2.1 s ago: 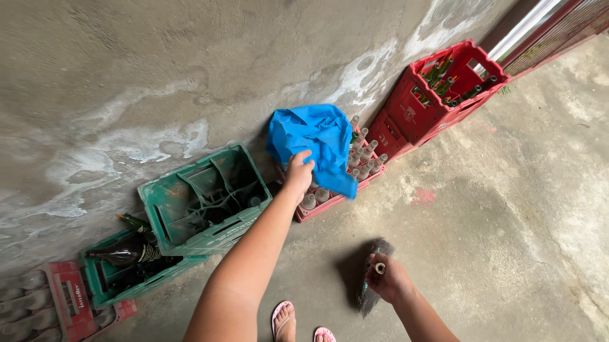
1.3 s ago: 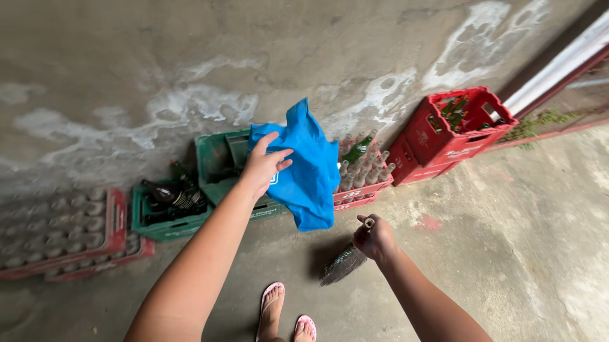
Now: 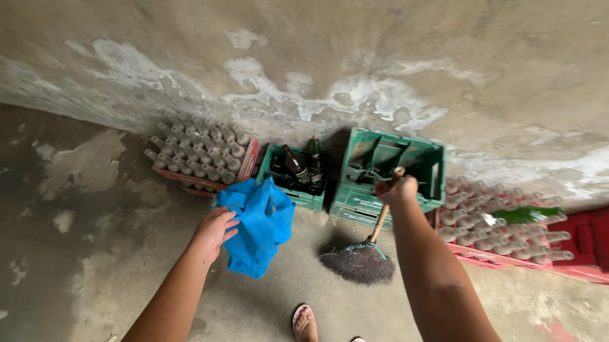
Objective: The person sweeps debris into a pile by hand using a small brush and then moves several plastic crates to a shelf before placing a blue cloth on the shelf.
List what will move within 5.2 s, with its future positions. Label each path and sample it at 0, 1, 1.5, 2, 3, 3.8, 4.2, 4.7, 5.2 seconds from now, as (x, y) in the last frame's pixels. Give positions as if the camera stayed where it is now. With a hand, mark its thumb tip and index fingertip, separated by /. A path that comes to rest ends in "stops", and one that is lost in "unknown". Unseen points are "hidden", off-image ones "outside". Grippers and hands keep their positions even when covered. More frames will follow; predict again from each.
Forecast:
blue cloth bag with white logo: (255, 222) (265, 219) (198, 220) (59, 300) outside outside outside outside outside
left hand: (232, 212)/(233, 209) (270, 227)/(271, 215) (165, 302)/(171, 292) outside outside outside outside outside outside
right hand: (406, 177)/(393, 176) (279, 228)/(277, 219) (219, 225)/(214, 213) (78, 272)/(77, 265) outside outside outside outside outside

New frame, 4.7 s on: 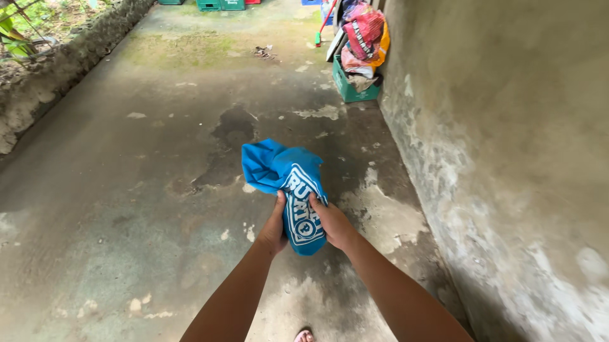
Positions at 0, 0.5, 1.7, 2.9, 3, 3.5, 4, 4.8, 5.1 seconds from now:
blue cloth bag with white logo: (293, 192) (282, 146) (271, 38) outside outside outside outside outside outside
left hand: (280, 191)/(297, 189) (285, 160)/(287, 156) (276, 33)/(273, 40) outside outside outside outside outside outside
right hand: (313, 195)/(300, 201) (292, 151)/(295, 156) (288, 53)/(286, 46) outside outside outside outside outside outside

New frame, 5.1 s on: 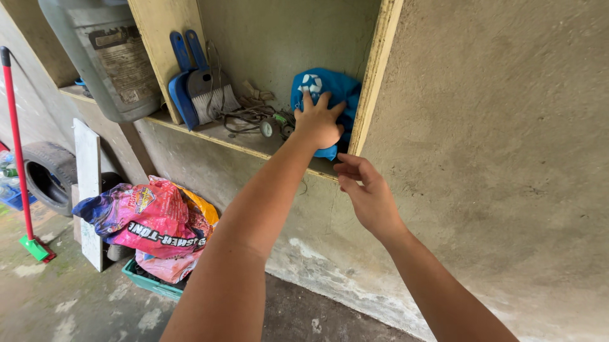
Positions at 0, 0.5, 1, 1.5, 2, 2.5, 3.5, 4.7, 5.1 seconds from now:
blue cloth bag with white logo: (329, 105) (324, 111) (323, 121) (323, 121) (323, 121) (323, 121) hidden hidden hidden
left hand: (341, 128)/(343, 103) (349, 125)/(340, 111) (325, 120)/(320, 104) (254, 176)/(231, 156) (257, 218)/(229, 198) (321, 248)/(300, 223) outside outside outside
right hand: (342, 179)/(340, 159) (347, 183)/(345, 166) (330, 166)/(342, 133) (323, 180)/(336, 149) (334, 220)/(346, 194) (422, 278)/(434, 256) outside unknown

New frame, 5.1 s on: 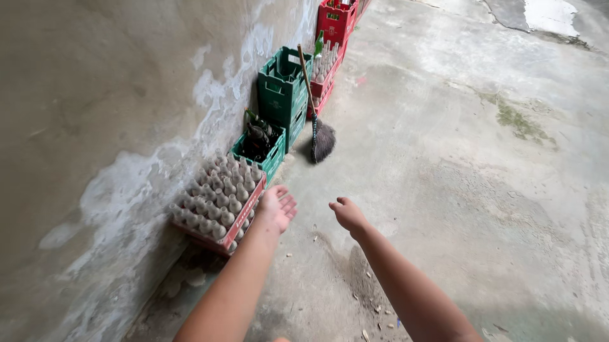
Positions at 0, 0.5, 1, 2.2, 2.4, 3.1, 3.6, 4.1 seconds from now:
dark-bristled broom with wooden handle: (315, 116) (315, 116) (315, 116) (315, 116) (315, 116) (312, 128) (314, 136) (288, 174)
left hand: (280, 188)/(287, 190) (274, 135)/(276, 138) (281, 102)/(285, 104) (255, 85)/(255, 88) (247, 90)/(247, 92) (253, 115)/(250, 118) (291, 139)/(286, 143) (327, 170)/(321, 173)
right hand: (331, 204)/(338, 200) (320, 145)/(321, 145) (338, 101)/(337, 105) (300, 58)/(293, 45) (298, 61)/(288, 51) (305, 74)/(303, 74) (323, 91)/(322, 93) (328, 134)/(328, 134)

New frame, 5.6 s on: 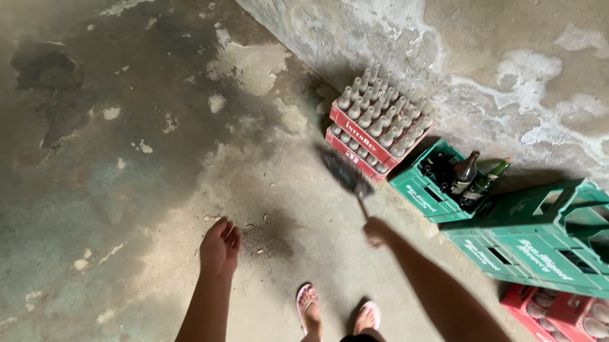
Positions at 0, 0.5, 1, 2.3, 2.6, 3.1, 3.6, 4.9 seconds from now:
dark-bristled broom with wooden handle: (359, 195) (307, 180) (316, 194) (338, 179) (289, 231) (339, 230) (290, 237) (345, 283)
left hand: (222, 223)/(226, 218) (230, 227)/(234, 220) (232, 234)/(237, 229) (265, 326)/(263, 309) outside outside outside outside
right hand: (362, 236)/(363, 237) (350, 225)/(349, 227) (348, 228)/(346, 227) (345, 201)/(344, 203) (323, 234)/(326, 237) (366, 248)/(368, 249) (353, 243)/(345, 245) (361, 287)/(363, 289)

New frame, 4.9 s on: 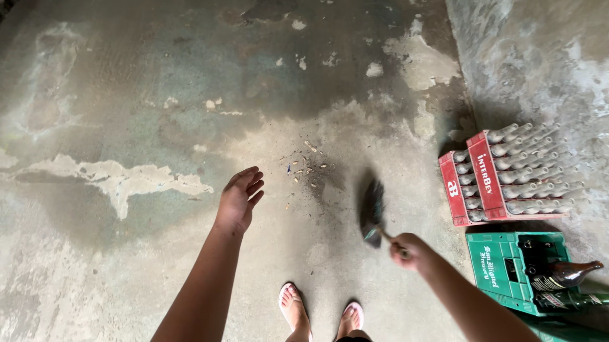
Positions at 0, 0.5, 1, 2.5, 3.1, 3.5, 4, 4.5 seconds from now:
dark-bristled broom with wooden handle: (380, 229) (298, 161) (276, 215) (284, 94) (357, 81) (383, 171) (302, 127) (319, 108)
left hand: (249, 174)/(257, 168) (208, 200)/(216, 194) (203, 200)/(212, 194) (164, 93)/(174, 95) (251, 6)/(258, 11) outside/(274, 3) (290, 56)/(296, 63) (295, 144)/(288, 152)
right hand: (390, 241)/(390, 244) (327, 200)/(324, 202) (328, 226)/(324, 232) (310, 110)/(309, 115) (385, 132)/(384, 133) (368, 192)/(368, 194) (290, 141)/(285, 144) (278, 129)/(273, 129)

